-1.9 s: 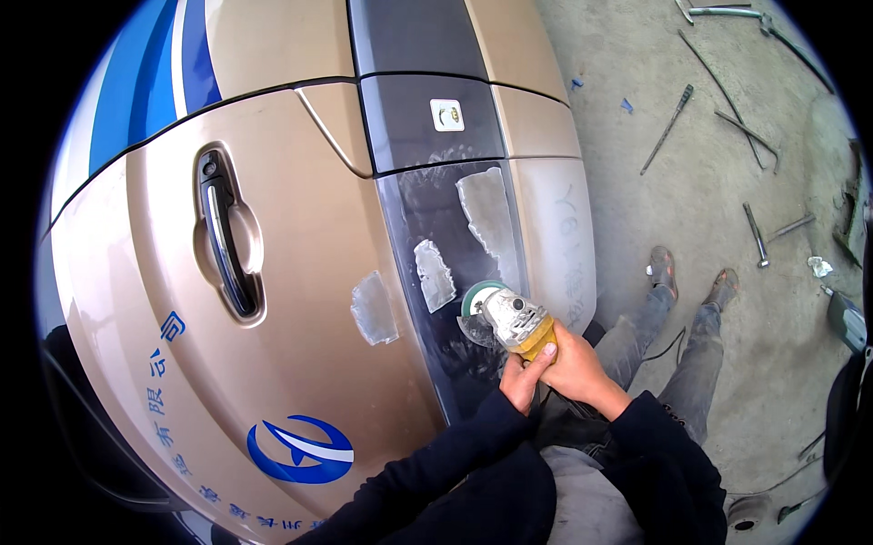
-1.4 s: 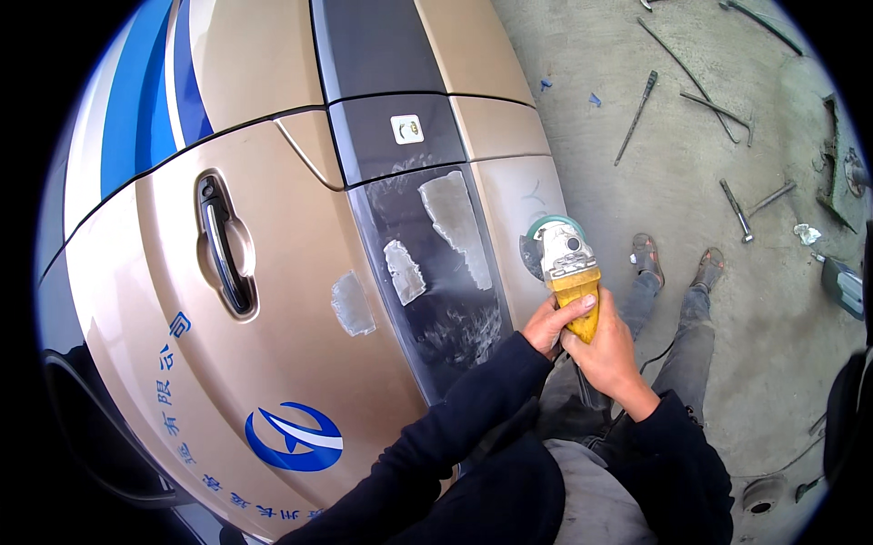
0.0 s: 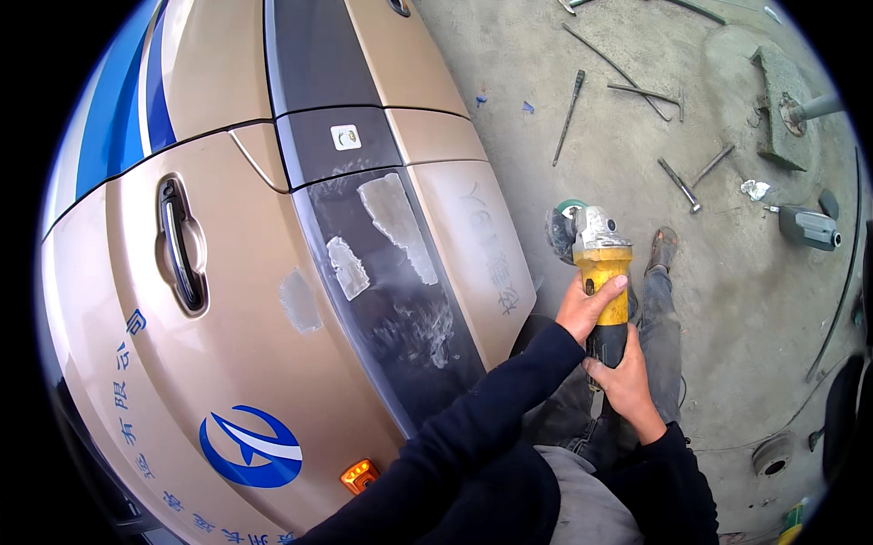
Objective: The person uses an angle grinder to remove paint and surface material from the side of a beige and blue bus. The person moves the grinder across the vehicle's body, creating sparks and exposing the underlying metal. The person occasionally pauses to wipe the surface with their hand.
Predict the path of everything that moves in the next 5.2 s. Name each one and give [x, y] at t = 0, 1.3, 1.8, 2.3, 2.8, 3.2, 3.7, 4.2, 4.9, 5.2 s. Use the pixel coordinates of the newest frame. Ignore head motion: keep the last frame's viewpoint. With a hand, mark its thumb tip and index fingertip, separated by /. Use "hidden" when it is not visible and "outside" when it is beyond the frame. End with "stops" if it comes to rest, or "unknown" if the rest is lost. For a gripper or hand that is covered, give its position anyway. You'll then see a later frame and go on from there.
yellow angle grinder with blue disc: [602, 272] [798, 377] [783, 332] [751, 314] [752, 318] [776, 316] stops
left hand: [619, 277]/[616, 272] [749, 406]/[746, 384] [709, 362]/[714, 343] [719, 344]/[722, 327] [717, 350]/[719, 334] [707, 370]/[707, 357] [773, 368]/[770, 363] [786, 381]/[791, 361] [605, 377]/[595, 381] [628, 339]/[625, 346]
right hand: [587, 359]/[609, 329] [748, 389]/[758, 383] [774, 325]/[768, 329] [755, 312]/[755, 317] [748, 315]/[751, 319] [724, 326]/[722, 324] [779, 357]/[775, 336] [818, 444]/[809, 403] [762, 441]/[764, 443] [762, 395]/[767, 392]

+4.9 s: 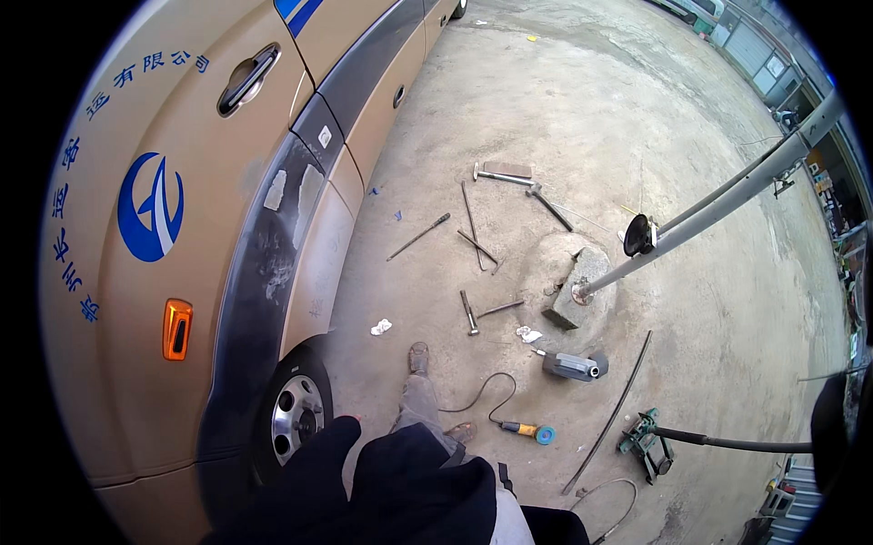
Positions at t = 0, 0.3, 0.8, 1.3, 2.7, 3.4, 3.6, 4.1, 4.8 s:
left hand: [365, 412]/[354, 417] [392, 385]/[387, 397] [404, 274]/[402, 280] [438, 270]/[426, 289] [601, 104]/[595, 109] [673, 132]/[667, 134] [697, 139]/[693, 140] [738, 182]/[734, 185] [782, 252]/[779, 253]
right hand: [517, 503]/[521, 510] [507, 441]/[513, 446] [542, 340]/[538, 345] [543, 247]/[544, 252] [646, 145]/[645, 152] [678, 156]/[676, 162] [701, 155]/[698, 160] [736, 198]/[731, 199] [757, 225]/[753, 224]

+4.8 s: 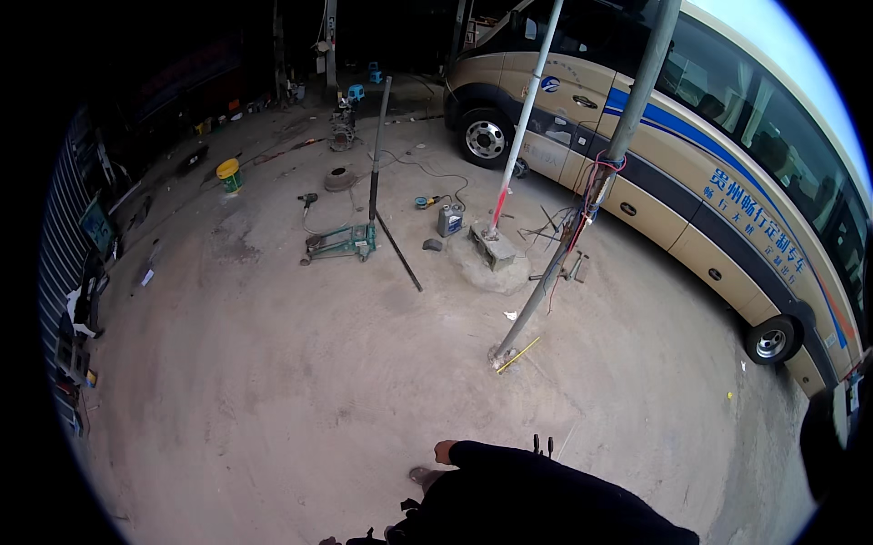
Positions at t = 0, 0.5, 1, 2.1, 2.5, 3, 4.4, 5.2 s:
left hand: [329, 520]/[331, 522] [289, 513]/[293, 514] [222, 510]/[227, 510] unknown
right hand: [438, 456]/[442, 455] [282, 460]/[288, 459] [291, 492]/[297, 491] [151, 539]/[154, 537] unknown

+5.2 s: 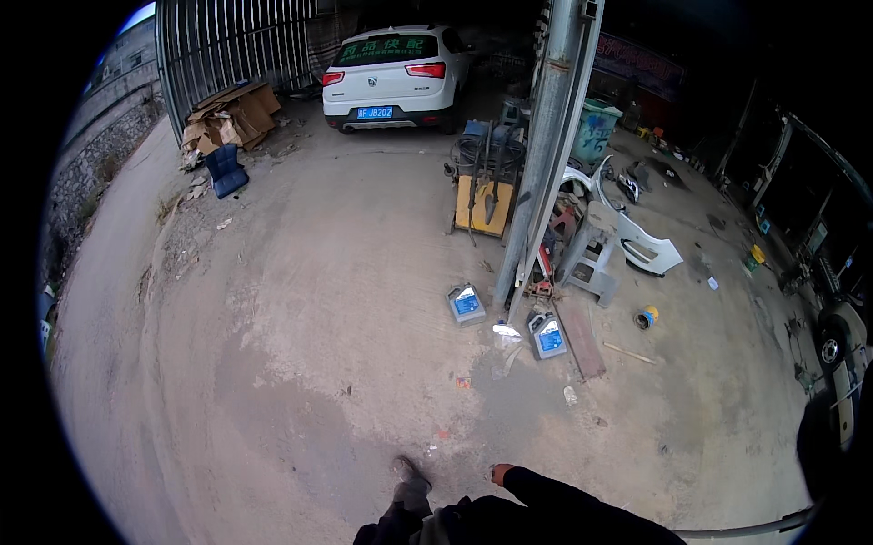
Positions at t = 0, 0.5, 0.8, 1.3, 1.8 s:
left hand: [386, 516]/[385, 518] [350, 349]/[349, 351] [364, 332]/[362, 335] [376, 267]/[374, 268] [435, 198]/[434, 204]
right hand: [488, 478]/[492, 478] [455, 382]/[459, 386] [453, 323]/[457, 329] [454, 286]/[457, 292] [463, 234]/[466, 241]

